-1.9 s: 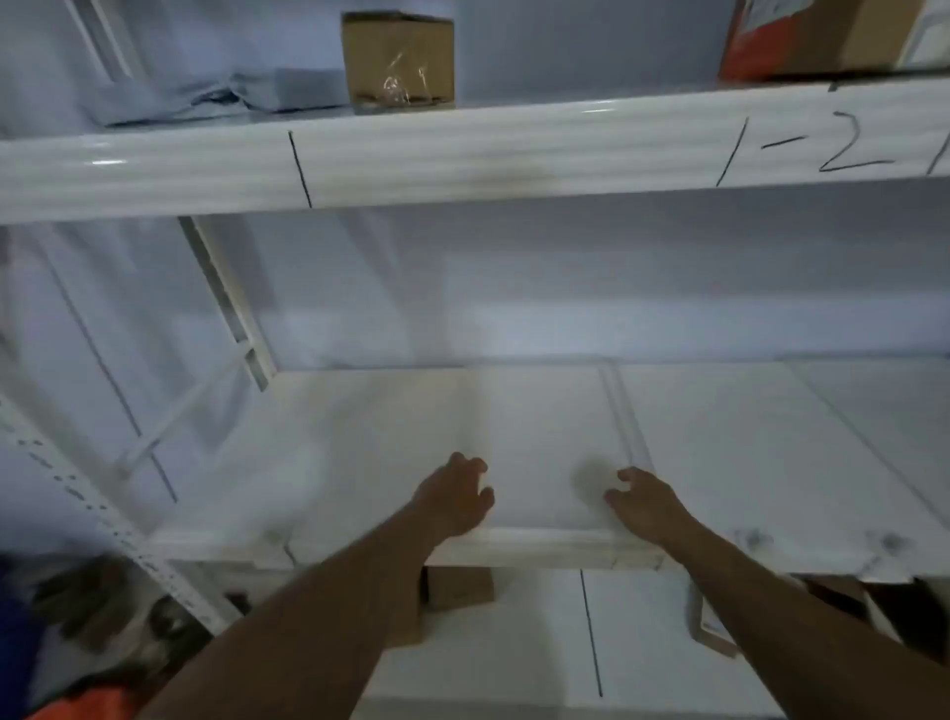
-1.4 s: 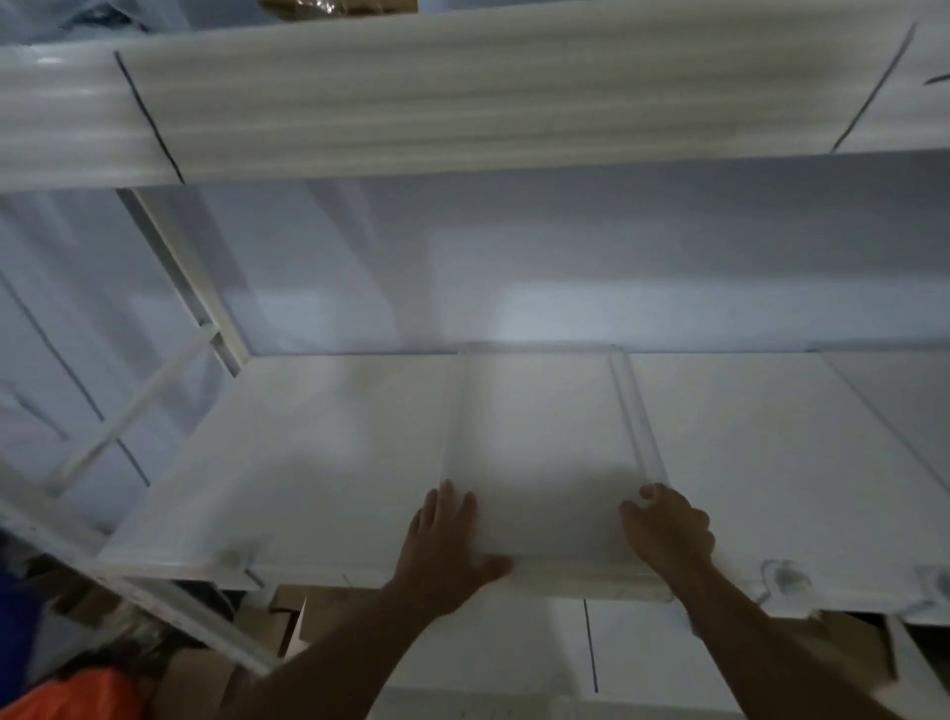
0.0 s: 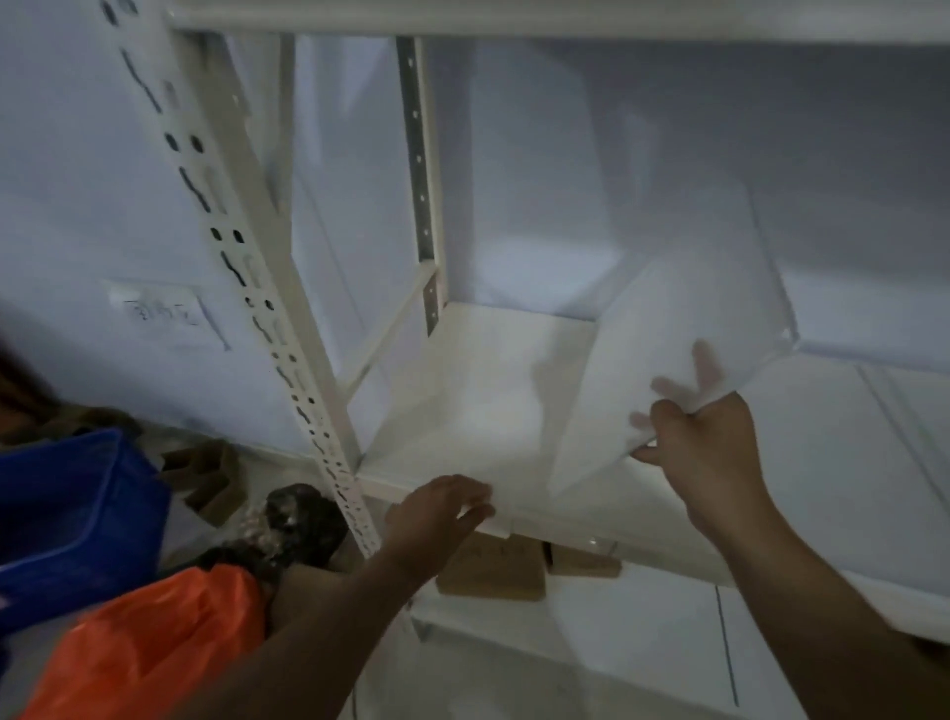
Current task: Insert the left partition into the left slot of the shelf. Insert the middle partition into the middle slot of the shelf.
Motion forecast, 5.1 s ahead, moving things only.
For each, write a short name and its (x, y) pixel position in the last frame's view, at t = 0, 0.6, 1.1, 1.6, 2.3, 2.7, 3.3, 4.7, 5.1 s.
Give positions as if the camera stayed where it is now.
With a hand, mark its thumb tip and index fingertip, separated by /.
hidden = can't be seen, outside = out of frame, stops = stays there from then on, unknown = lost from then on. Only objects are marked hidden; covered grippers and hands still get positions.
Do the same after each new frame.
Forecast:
frosted plastic partition: (675, 334) (575, 302) (551, 273) (535, 281) (534, 291) (533, 289) (528, 310) stops
frosted plastic partition: (846, 468) (846, 468) (846, 468) (846, 468) (846, 468) (846, 468) (846, 468) (809, 463) (872, 375)
left hand: (493, 502)/(491, 486) (489, 494)/(492, 491) (512, 459)/(510, 453) (509, 472)/(510, 460) (494, 480)/(503, 456) (501, 496)/(508, 472) (672, 473)/(648, 424) (800, 588)/(729, 534) (828, 566)/(817, 501)
right hand: (657, 408)/(699, 344) (551, 390)/(583, 318) (497, 379)/(528, 312) (485, 396)/(520, 333) (491, 386)/(518, 328) (491, 388)/(515, 331) (729, 446)/(726, 427) outside outside

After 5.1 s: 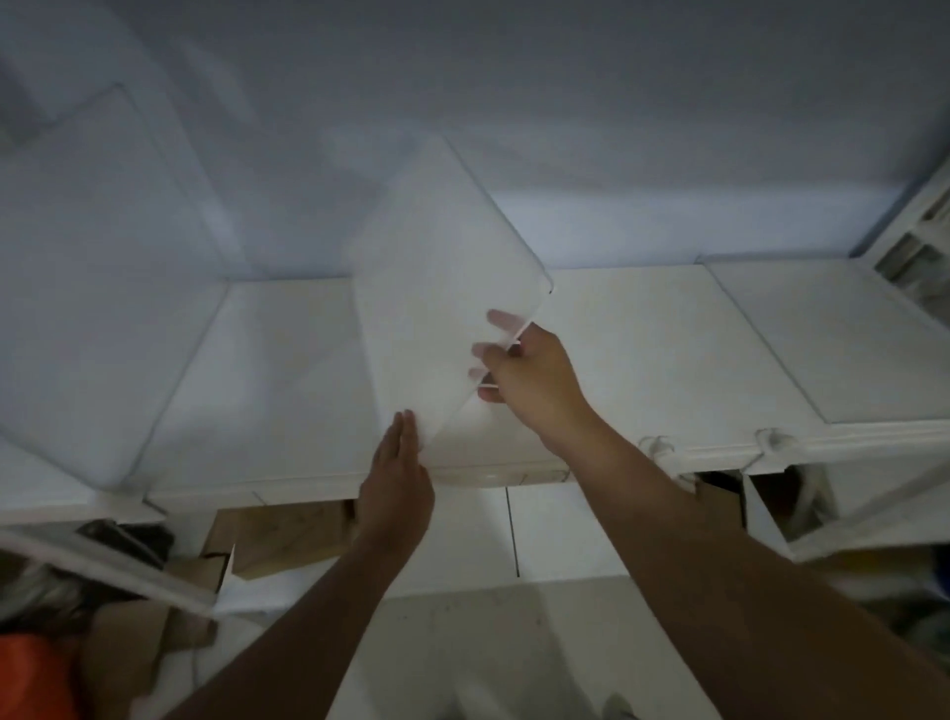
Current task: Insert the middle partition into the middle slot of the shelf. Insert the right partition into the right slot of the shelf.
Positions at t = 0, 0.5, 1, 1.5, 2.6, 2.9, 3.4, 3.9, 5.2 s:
frosted plastic partition: (441, 290) (655, 265) (728, 249) (730, 250) (683, 238) (690, 242) (668, 256) (677, 254) (685, 274)
left hand: (413, 460)/(405, 408) (649, 448)/(624, 439) (689, 451)/(678, 447) (670, 452)/(666, 441) (711, 400)/(695, 399) (711, 406)/(695, 402) (692, 412)/(696, 433) (708, 466)/(705, 482) (891, 434)/(833, 403)
right hand: (483, 347)/(484, 316) (697, 347)/(682, 297) (766, 337)/(752, 300) (768, 340)/(749, 314) (731, 347)/(725, 290) (739, 349)/(731, 294) (710, 360)/(698, 310) (711, 357)/(697, 314) outside

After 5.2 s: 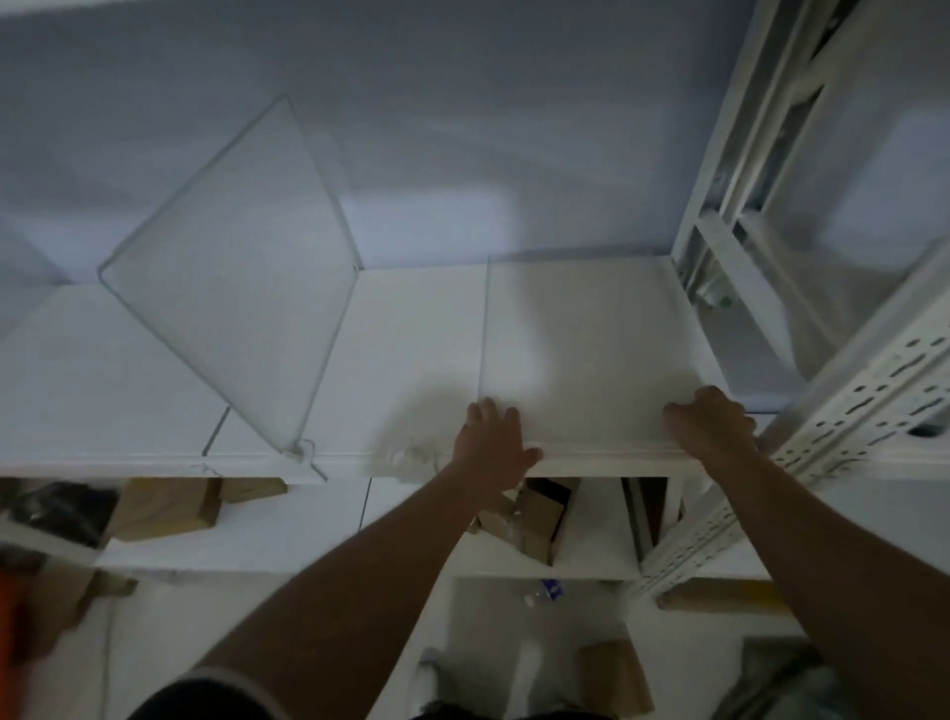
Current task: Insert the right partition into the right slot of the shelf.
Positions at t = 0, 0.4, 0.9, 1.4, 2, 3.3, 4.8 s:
frosted plastic partition: (591, 349) (574, 294) (419, 266) (273, 280) (271, 274) (292, 260) (274, 264)
left hand: (539, 450)/(508, 414) (484, 431)/(482, 386) (412, 458)/(412, 443) (408, 453)/(410, 445) (406, 454)/(408, 456) (411, 440)/(410, 441) (403, 434)/(411, 445)
right hand: (677, 417)/(702, 412) (651, 305)/(645, 298) (460, 351)/(461, 301) (394, 356)/(412, 294) (391, 366)/(409, 309) (374, 346)/(391, 300) (367, 383)/(389, 332)

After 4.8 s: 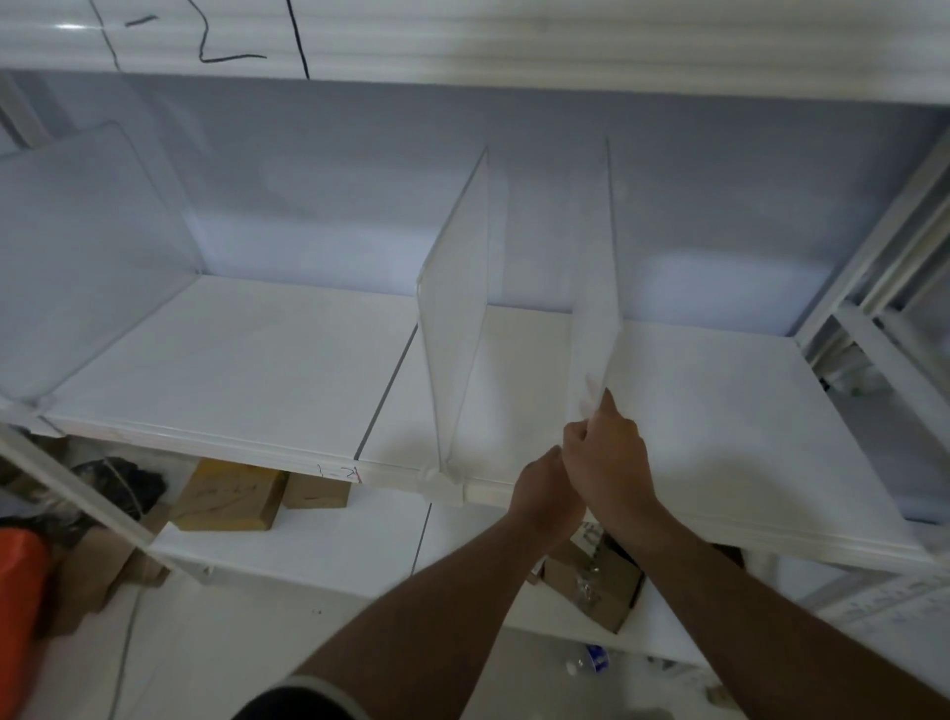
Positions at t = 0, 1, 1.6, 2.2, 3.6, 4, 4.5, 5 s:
frosted plastic partition: (594, 304) (587, 315) (584, 319) (580, 305) (655, 319) (688, 319) (699, 330) (717, 335)
left hand: (578, 473)/(579, 485) (574, 499)/(562, 489) (569, 496)/(558, 496) (567, 496)/(559, 487) (635, 508)/(630, 502) (672, 514)/(668, 518) (679, 517)/(682, 533) (606, 497)/(600, 516)
right hand: (579, 420)/(596, 374) (579, 418)/(577, 396) (576, 447)/(575, 437) (577, 446)/(583, 445) (670, 466)/(665, 463) (711, 468)/(720, 464) (716, 479)/(699, 462) (638, 518)/(640, 546)

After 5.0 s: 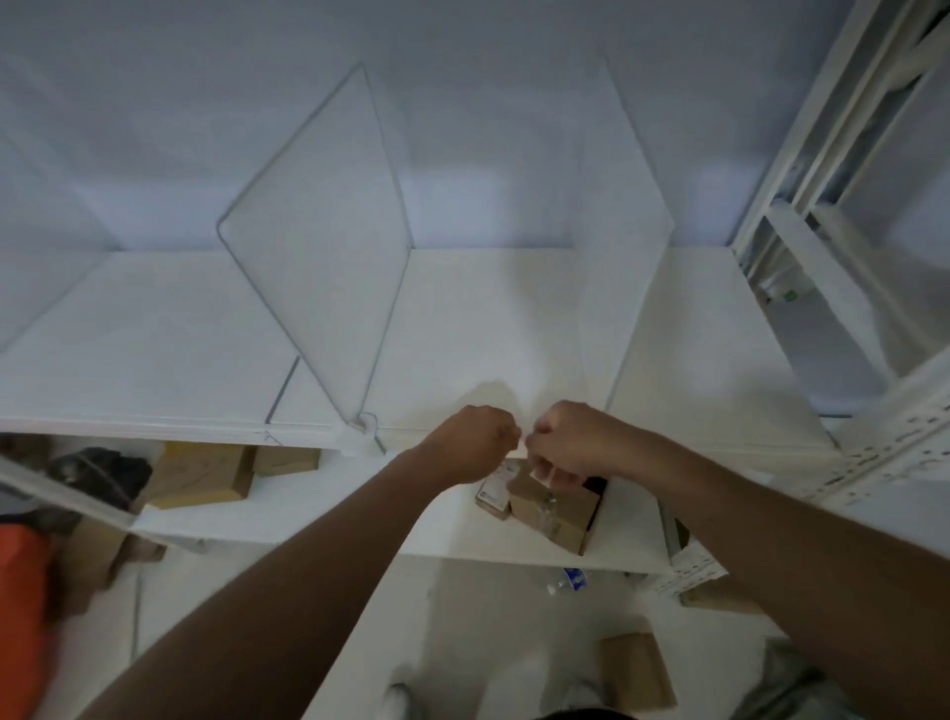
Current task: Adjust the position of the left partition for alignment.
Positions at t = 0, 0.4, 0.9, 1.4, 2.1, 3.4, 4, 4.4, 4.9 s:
frosted plastic partition: (42, 245) (42, 245) (42, 245) (42, 245) (42, 245) (42, 245) (42, 245) (42, 245) outside
frosted plastic partition: (324, 245) (324, 245) (333, 243) (340, 240) (258, 242) (223, 234) (84, 257) stops
left hand: (508, 430)/(506, 449) (340, 417)/(314, 424) (373, 424)/(363, 394) (372, 427)/(369, 397) (305, 426)/(286, 389) (272, 442)/(271, 412) (56, 359)/(86, 358) outside outside
right hand: (535, 448)/(538, 474) (308, 339)/(364, 268) (291, 345)/(316, 273) (316, 386)/(336, 318) (242, 374)/(272, 328) (227, 386)/(258, 344) (67, 367)/(122, 337) outside outside

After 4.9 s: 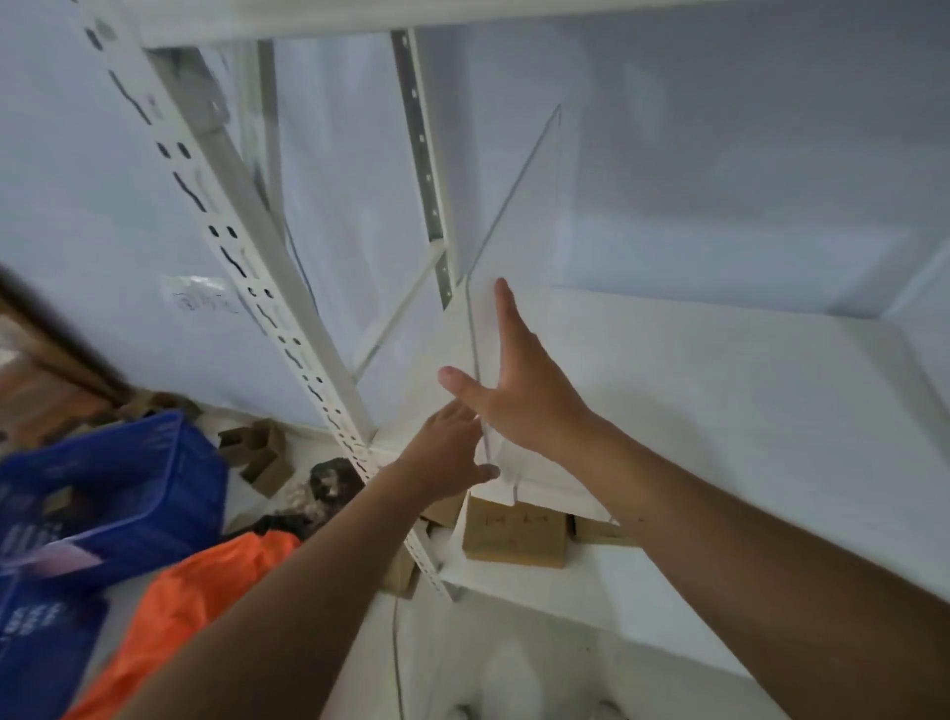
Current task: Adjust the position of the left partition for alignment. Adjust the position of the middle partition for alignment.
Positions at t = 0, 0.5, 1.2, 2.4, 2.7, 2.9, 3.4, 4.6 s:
frosted plastic partition: (512, 275) (546, 289) (610, 292) (679, 308) (661, 287) (667, 285) (666, 295) (686, 313)
left hand: (503, 468)/(506, 404) (495, 471)/(486, 464) (560, 489)/(546, 484) (633, 502)/(609, 499) (652, 464)/(621, 467) (642, 448)/(633, 464) (631, 478)/(631, 475) (931, 578)/(886, 594)
right hand: (440, 363)/(497, 272) (470, 395)/(492, 306) (564, 409)/(578, 331) (655, 423)/(639, 364) (643, 404)/(646, 346) (647, 400)/(645, 390) (639, 423)/(648, 422) outside

